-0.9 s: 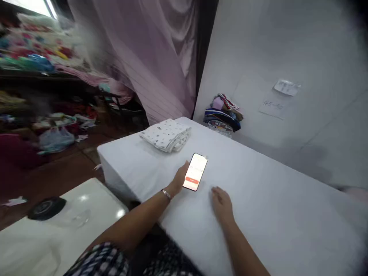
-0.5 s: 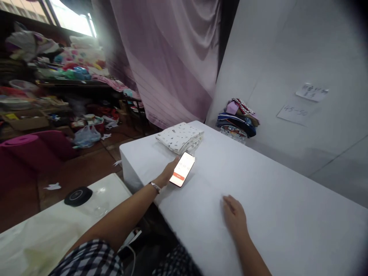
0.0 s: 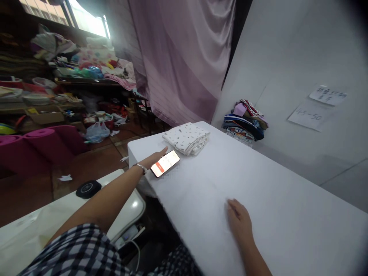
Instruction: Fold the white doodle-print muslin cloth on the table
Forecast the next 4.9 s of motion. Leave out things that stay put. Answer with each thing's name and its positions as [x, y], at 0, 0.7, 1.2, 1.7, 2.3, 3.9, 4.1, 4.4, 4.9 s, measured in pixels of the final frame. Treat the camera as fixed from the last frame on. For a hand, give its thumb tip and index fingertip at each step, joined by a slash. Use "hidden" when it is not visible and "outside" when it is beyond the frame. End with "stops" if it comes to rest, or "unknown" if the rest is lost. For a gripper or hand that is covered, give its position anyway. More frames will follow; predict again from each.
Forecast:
smartphone with lit screen: [165, 163] [159, 159] [159, 159] [155, 157] stops
white doodle-print muslin cloth: [186, 137] [186, 137] [186, 137] [187, 136] hidden [285, 238] [283, 239] [277, 231] [277, 240]
left hand: [170, 147]/[170, 159] [163, 144]/[161, 154] [163, 143]/[159, 155] [181, 148]/[177, 141] unknown
right hand: [229, 207]/[227, 202] [229, 208]/[227, 203] [229, 208]/[227, 203] [228, 207]/[226, 202] [228, 206]/[225, 201] [340, 269]/[321, 253] unknown

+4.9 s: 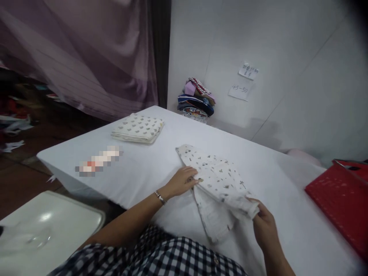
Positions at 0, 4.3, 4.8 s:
left hand: [199, 182]/[200, 175] [166, 189]/[170, 184] [202, 180]/[200, 178]
right hand: [245, 209]/[244, 200] [227, 223]/[222, 213] [232, 227]/[226, 214]

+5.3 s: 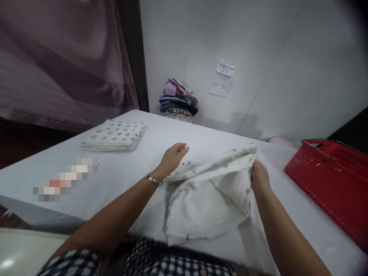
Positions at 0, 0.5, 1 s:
white doodle-print muslin cloth: [210, 195] [213, 200] [213, 163]
left hand: [188, 149]/[188, 148] [205, 239]/[203, 200] [189, 148]/[186, 150]
right hand: [247, 160]/[245, 160] [241, 180]/[246, 174] [260, 152]/[267, 144]

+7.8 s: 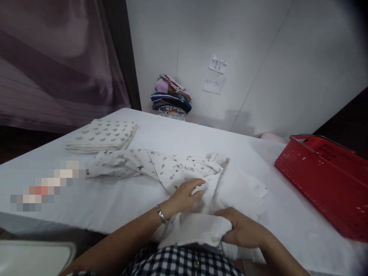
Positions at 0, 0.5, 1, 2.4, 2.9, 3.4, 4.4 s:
white doodle-print muslin cloth: [187, 180] [189, 178] [187, 178] [196, 191] [211, 181] [191, 187] [204, 135]
left hand: [200, 190]/[205, 182] [202, 179]/[205, 177] [224, 209]/[233, 207] [196, 165]/[194, 169] [193, 190]/[200, 181] [129, 161]/[135, 163] [159, 103]/[153, 105]
right hand: [223, 239]/[221, 236] [250, 227]/[246, 227] [258, 212]/[246, 190] [257, 194]/[249, 184] [301, 149]/[302, 139] unknown

